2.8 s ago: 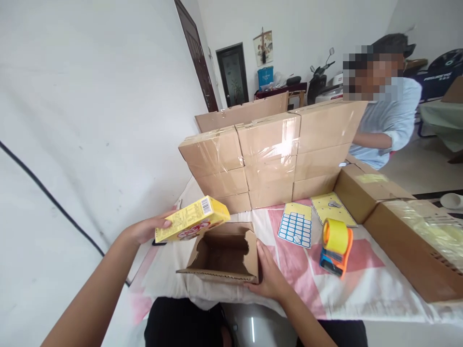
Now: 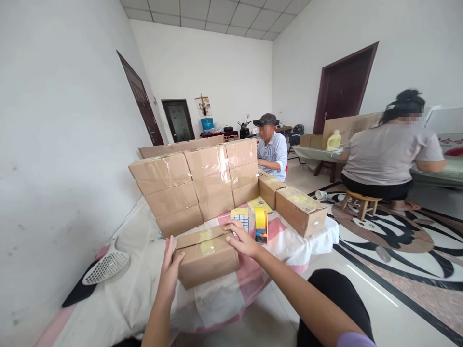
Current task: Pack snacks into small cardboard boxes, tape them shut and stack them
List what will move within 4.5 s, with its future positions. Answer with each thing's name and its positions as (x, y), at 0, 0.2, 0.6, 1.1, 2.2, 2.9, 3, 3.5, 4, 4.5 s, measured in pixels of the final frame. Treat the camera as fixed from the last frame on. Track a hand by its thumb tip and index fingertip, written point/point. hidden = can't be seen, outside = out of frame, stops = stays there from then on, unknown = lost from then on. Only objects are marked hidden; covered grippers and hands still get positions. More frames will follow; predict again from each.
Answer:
orange and blue tape dispenser with yellow roll: (261, 225) (261, 225) (261, 225) (261, 224) (249, 236) (239, 276) (241, 277) (242, 248) (247, 241) (247, 244)
left hand: (181, 249)/(172, 236) (197, 250)/(198, 237) (212, 258)/(207, 240) (211, 257)/(206, 241) (219, 249)/(223, 245) (226, 258)/(227, 232) (228, 256)/(229, 234) (247, 258)/(245, 260) (251, 256)/(249, 259) (260, 267)/(256, 277)
right hand: (226, 239)/(222, 228) (228, 245)/(223, 230) (228, 249)/(223, 232) (261, 223)/(265, 213) (255, 228)/(254, 232) (249, 260)/(243, 270) (246, 263)/(241, 266) (244, 245)/(242, 240) (246, 232)/(246, 231) (240, 237)/(248, 229)

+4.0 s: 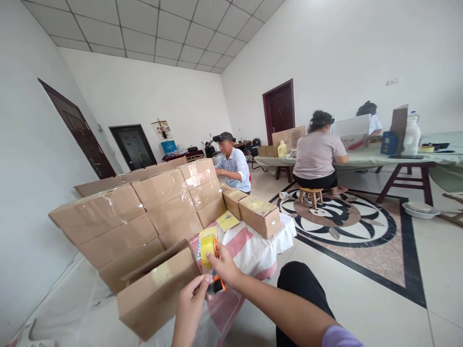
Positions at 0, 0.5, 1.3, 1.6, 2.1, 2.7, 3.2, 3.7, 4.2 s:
orange and blue tape dispenser with yellow roll: (211, 260) (211, 263) (219, 254) (221, 252) (225, 245) (228, 239) stops
strip of clear tape: hidden hidden (224, 293) (225, 295) (202, 284) (182, 290) (197, 282) (196, 279) (177, 256)
left hand: (210, 275)/(213, 279) (219, 283)/(221, 295) (226, 292)/(229, 300) (225, 293)/(228, 298) (191, 294)/(195, 288) (183, 290)/(177, 279) (191, 293)/(179, 279) (147, 276)/(152, 264) (160, 288)/(157, 274)
right hand: (204, 251)/(207, 250) (201, 258)/(210, 247) (211, 240)/(217, 235) (215, 238)/(218, 237) unknown

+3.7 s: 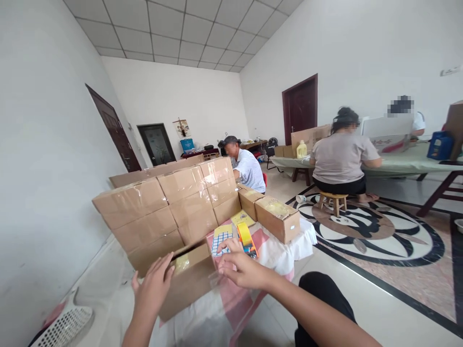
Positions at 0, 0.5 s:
strip of clear tape: (216, 276) (195, 250)
left hand: (169, 266)/(173, 254) (180, 279)/(177, 264)
right hand: (218, 272)/(221, 276) (197, 243)/(201, 245)

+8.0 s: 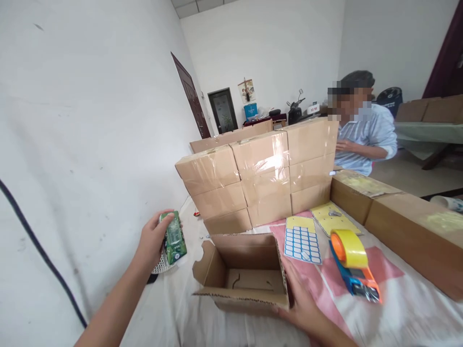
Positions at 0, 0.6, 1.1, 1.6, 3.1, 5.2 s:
orange and blue tape dispenser with yellow roll: (353, 263) (353, 263) (353, 263) (353, 263) (353, 263) (356, 278)
green and white snack carton: (174, 237) (240, 282) (249, 297) (249, 291) (248, 294) hidden
small cardboard box: (242, 273) (240, 294) (239, 293) (238, 301) (243, 292) (242, 279)
left hand: (174, 213)/(176, 211) (238, 248)/(231, 260) (250, 287)/(239, 286) (246, 288)/(251, 275) outside/(200, 287) (375, 302)/(352, 296)
right hand: (273, 305)/(280, 256) (276, 325)/(276, 264) (275, 328)/(276, 265) (274, 328)/(275, 264) (281, 324)/(274, 272) (417, 291)/(361, 262)

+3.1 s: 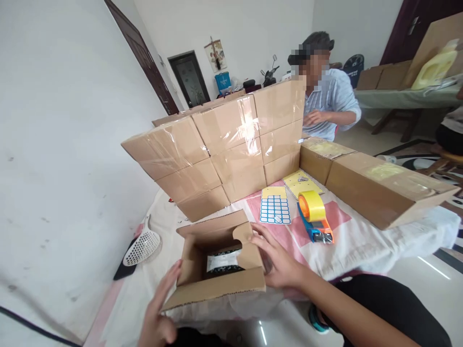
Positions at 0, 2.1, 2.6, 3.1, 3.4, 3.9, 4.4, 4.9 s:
orange and blue tape dispenser with yellow roll: (314, 215) (315, 229) (334, 217) (396, 230) (325, 218) (326, 230) stops
small cardboard box: (218, 261) (214, 251) (214, 251) (214, 251) (214, 251) (214, 251) (217, 252) (219, 248)
strip of clear tape: hidden hidden hidden (318, 242) (313, 221) (314, 224) (270, 239) (226, 222)
left hand: (157, 340)/(177, 266) (327, 244)/(311, 243) (341, 256)/(330, 263) (304, 234)/(303, 243) (311, 224)/(303, 211) (314, 236)/(304, 200) (209, 227)/(211, 214) (226, 247)/(218, 223)
right hand: (254, 278)/(247, 239) (358, 230)/(319, 215) (377, 210)/(343, 210) (459, 215)/(409, 212) (341, 203)/(324, 206) (323, 236)/(319, 236) (275, 240)/(275, 246) (230, 222)/(232, 223)

